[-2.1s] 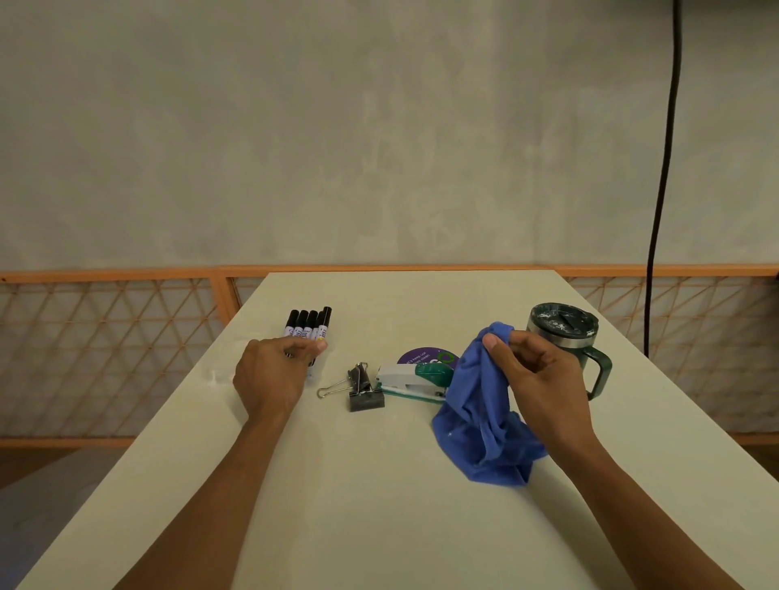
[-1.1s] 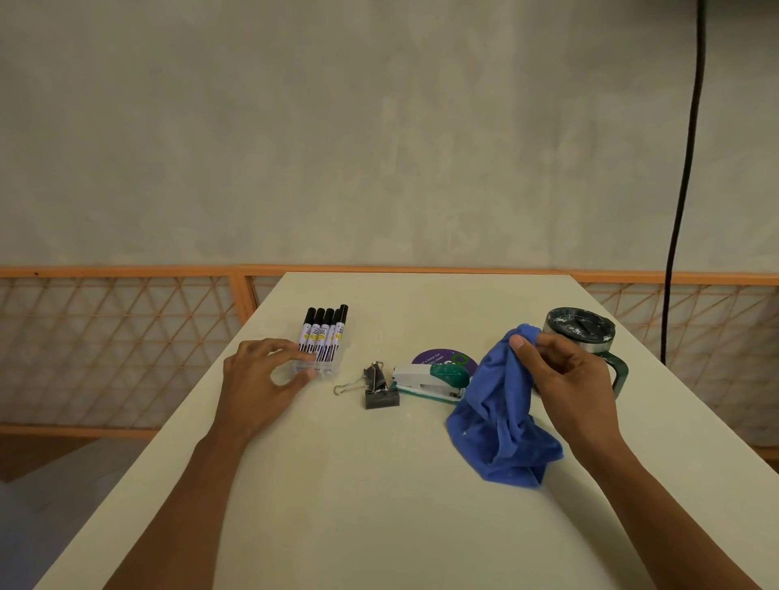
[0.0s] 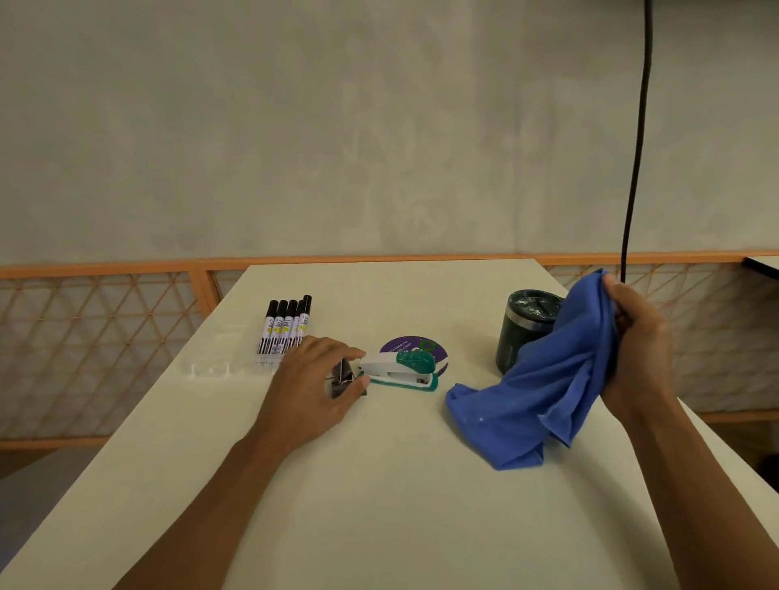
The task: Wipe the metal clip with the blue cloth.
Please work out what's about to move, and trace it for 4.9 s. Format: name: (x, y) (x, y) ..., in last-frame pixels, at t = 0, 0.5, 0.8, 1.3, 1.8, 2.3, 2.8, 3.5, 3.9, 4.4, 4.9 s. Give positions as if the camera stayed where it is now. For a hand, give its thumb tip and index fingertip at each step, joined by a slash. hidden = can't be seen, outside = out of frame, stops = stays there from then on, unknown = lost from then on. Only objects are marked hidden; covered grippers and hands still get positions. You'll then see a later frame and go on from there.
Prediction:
blue cloth: (544, 389) (492, 405) (478, 404) (470, 408) (459, 417) (460, 420) (470, 414) (465, 417) (455, 422) (461, 415) (438, 428)
black metal binder clip: (343, 386) (351, 385) (337, 377) (374, 358) (398, 376) (405, 382) (399, 371) (413, 403) (409, 425) (378, 379) (404, 354)
left hand: (366, 379)/(362, 355) (383, 381)/(329, 370) (355, 378)/(323, 358) (380, 379)/(359, 332) (397, 387)/(387, 354) (405, 393)/(393, 360) (399, 393)/(380, 350) (396, 376)/(395, 372) (403, 394)/(402, 393) (367, 354)/(365, 356) (379, 347)/(378, 344)
right hand: (605, 279)/(585, 291) (490, 321)/(488, 343) (473, 332)/(461, 353) (464, 346)/(445, 331) (432, 366)/(433, 366) (429, 369)/(424, 371) (443, 353)/(441, 355) (443, 354)/(437, 358) (427, 364)/(426, 372) (450, 347)/(436, 355) (423, 361)/(407, 350)

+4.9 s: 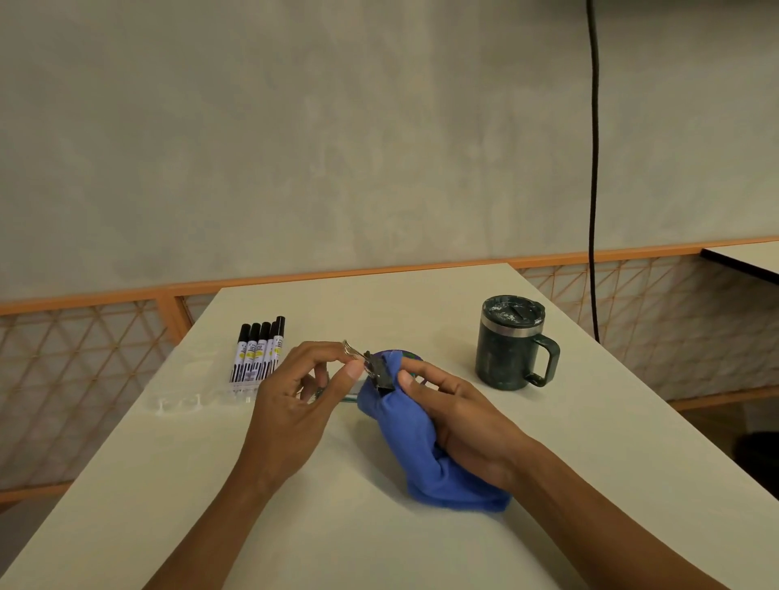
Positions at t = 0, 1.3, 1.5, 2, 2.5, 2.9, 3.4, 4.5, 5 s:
blue cloth: (420, 446) (427, 450) (438, 441) (440, 474) (431, 472) (429, 471) (430, 471) (492, 433) (490, 435)
black metal binder clip: (380, 372) (386, 379) (367, 373) (355, 381) (343, 394) (343, 401) (345, 402) (341, 369) (347, 366)
left hand: (353, 367)/(352, 364) (357, 381)/(363, 391) (336, 373)/(345, 385) (328, 366)/(334, 394) (317, 368)/(318, 396) (322, 371)/(321, 401) (327, 369)/(327, 402) (309, 353)/(323, 378) (317, 355)/(327, 381)
right hand: (399, 378)/(383, 367) (404, 373)/(402, 357) (439, 349)/(435, 336) (399, 391)/(378, 367) (374, 412)/(357, 384) (409, 409)/(358, 379) (418, 406)/(366, 374) (401, 421)/(353, 384) (392, 408)/(362, 369)

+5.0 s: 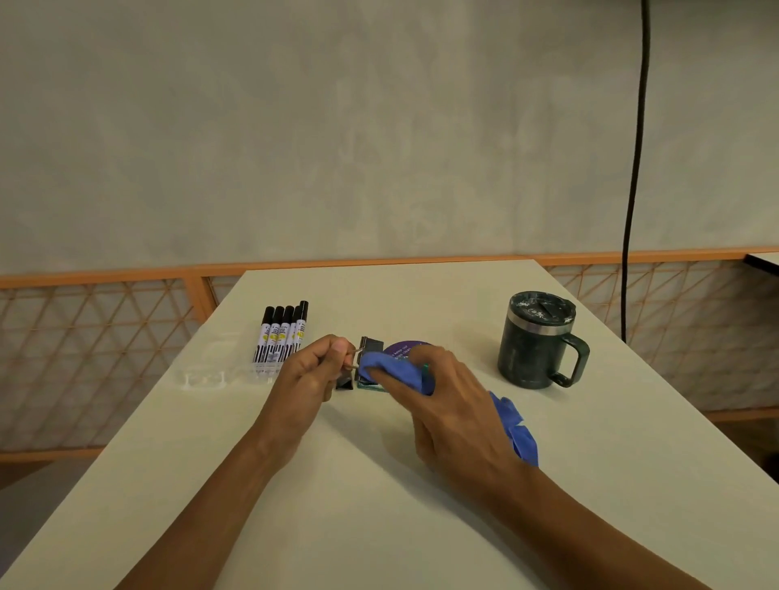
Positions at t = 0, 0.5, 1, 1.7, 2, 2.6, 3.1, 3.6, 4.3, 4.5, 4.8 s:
blue cloth: (514, 432) (514, 433) (444, 447) (435, 431) (433, 432) (425, 435) (427, 434) (430, 434) (421, 439) (420, 439) (440, 435)
black metal binder clip: (370, 353) (376, 361) (368, 355) (376, 352) (375, 349) (398, 351) (400, 349) (404, 350) (398, 351) (397, 351) (388, 348)
left hand: (342, 340)/(350, 367) (348, 343)/(359, 367) (349, 343)/(350, 358) (356, 345)/(357, 356) (356, 342)/(359, 352) (381, 355)/(383, 364) (380, 356)/(384, 364) (382, 357)/(383, 366) (377, 355)/(380, 362) (375, 351)/(379, 362) (363, 344)/(369, 358)
right hand: (413, 397)/(386, 357) (415, 394)/(391, 344) (431, 362)/(413, 341) (427, 364)/(438, 335) (436, 370)/(437, 366) (413, 371)/(411, 362) (418, 368)/(413, 358) (419, 363)/(418, 356) (402, 381)/(412, 358) (400, 387)/(414, 356) (431, 362)/(439, 346)

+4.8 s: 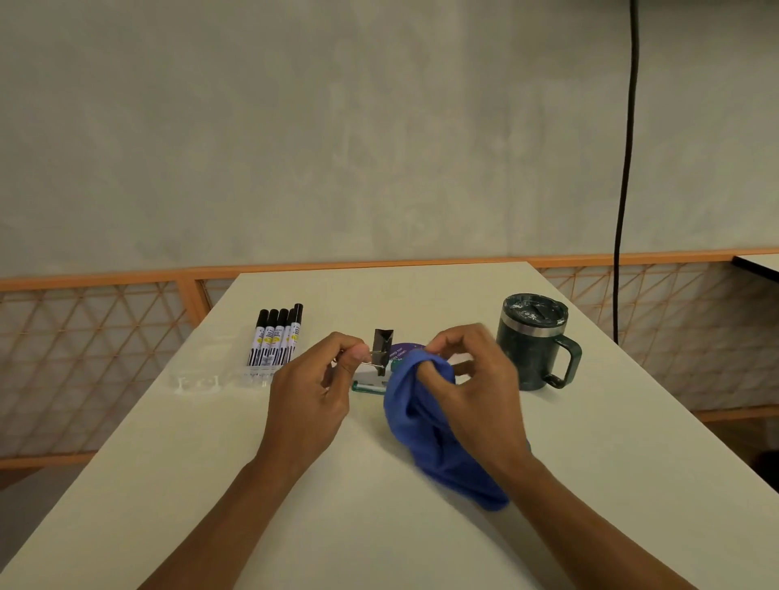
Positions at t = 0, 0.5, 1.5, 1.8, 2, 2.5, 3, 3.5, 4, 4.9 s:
blue cloth: (435, 437) (441, 438) (413, 441) (425, 439) (416, 442) (400, 436) (419, 440) (433, 435) (430, 440) (423, 441)
black metal binder clip: (382, 350) (387, 357) (374, 354) (386, 359) (376, 354) (372, 357) (378, 365) (401, 352) (388, 357) (400, 361)
left hand: (357, 347)/(364, 361) (361, 354)/(365, 364) (344, 356)/(353, 362) (357, 358)/(365, 367) (343, 357)/(354, 363) (337, 359)/(353, 366) (345, 372)/(369, 374) (372, 366)/(369, 352) (356, 350)/(366, 366) (369, 359)/(370, 375)
right hand: (425, 364)/(434, 349) (434, 350)/(430, 345) (404, 380)/(386, 341) (418, 363)/(420, 346) (408, 378)/(394, 363) (394, 380)/(386, 385) (399, 363)/(390, 364) (422, 356)/(406, 357) (421, 364)/(405, 361) (412, 375)/(410, 360)

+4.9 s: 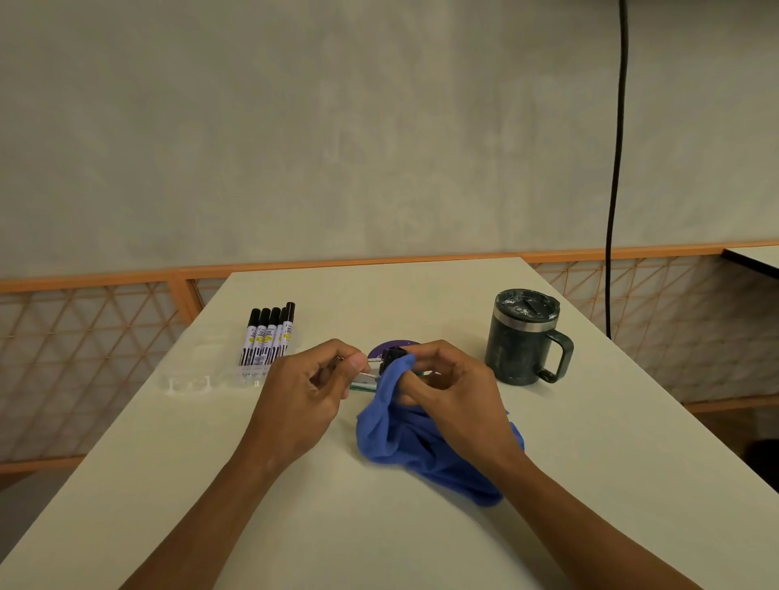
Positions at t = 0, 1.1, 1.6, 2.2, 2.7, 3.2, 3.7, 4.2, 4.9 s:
black metal binder clip: (392, 359) (384, 350) (387, 348) (381, 351) (381, 350) (389, 346) (391, 345) (387, 346) (369, 339)
left hand: (361, 357)/(362, 374) (349, 350)/(358, 364) (351, 349)/(363, 362) (351, 349)/(363, 364) (348, 348)/(360, 360) (367, 358)/(369, 367) (372, 357)/(374, 365) (365, 354)/(367, 359) (341, 334)/(352, 349)
right hand: (404, 373)/(402, 358) (393, 381)/(397, 339) (395, 372)/(403, 338) (404, 363)/(411, 339) (395, 368)/(402, 346) (411, 351)/(420, 333) (409, 354)/(417, 334) (411, 345)/(412, 343) (396, 369)/(397, 351)

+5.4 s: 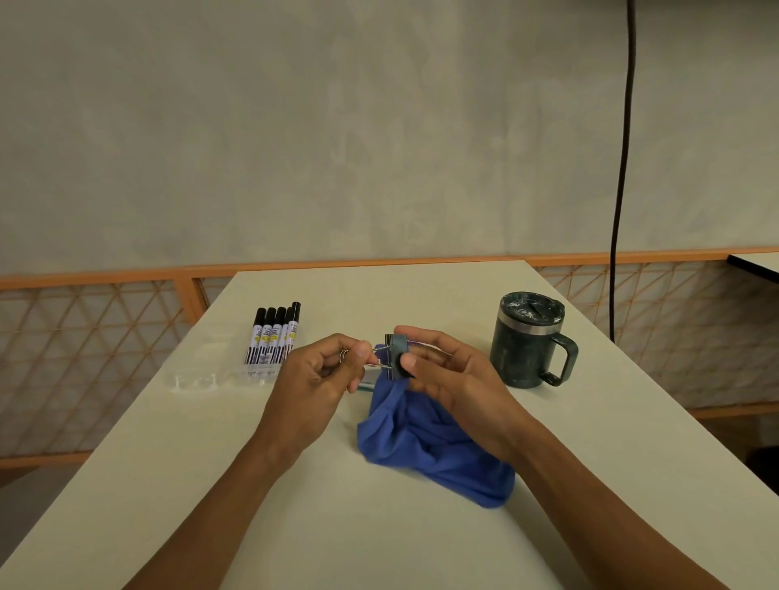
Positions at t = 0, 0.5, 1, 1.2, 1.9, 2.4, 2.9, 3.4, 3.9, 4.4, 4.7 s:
blue cloth: (427, 443) (427, 442) (421, 442) (418, 442) (419, 441) (411, 440) (410, 436) (410, 437) (419, 437) stops
black metal binder clip: (397, 355) (395, 356) (397, 349) (392, 354) (260, 326) (211, 329) (214, 341) stops
left hand: (365, 346)/(375, 356) (363, 342)/(366, 348) (363, 348)/(365, 342) (358, 346)/(358, 339) (238, 303)/(238, 307) (196, 311)/(196, 309) (198, 322)/(200, 319) (199, 320)/(200, 319) (226, 322)/(221, 326) (328, 383)/(328, 367) (314, 382)/(322, 367)
right hand: (407, 358)/(397, 333) (404, 362)/(405, 339) (403, 362)/(409, 343) (398, 367)/(406, 349) (391, 373)/(397, 358) (392, 380)/(397, 360) (391, 383)/(398, 362) (393, 380)/(397, 360) (410, 363)/(409, 350) (426, 363)/(424, 349) (423, 363)/(425, 364)

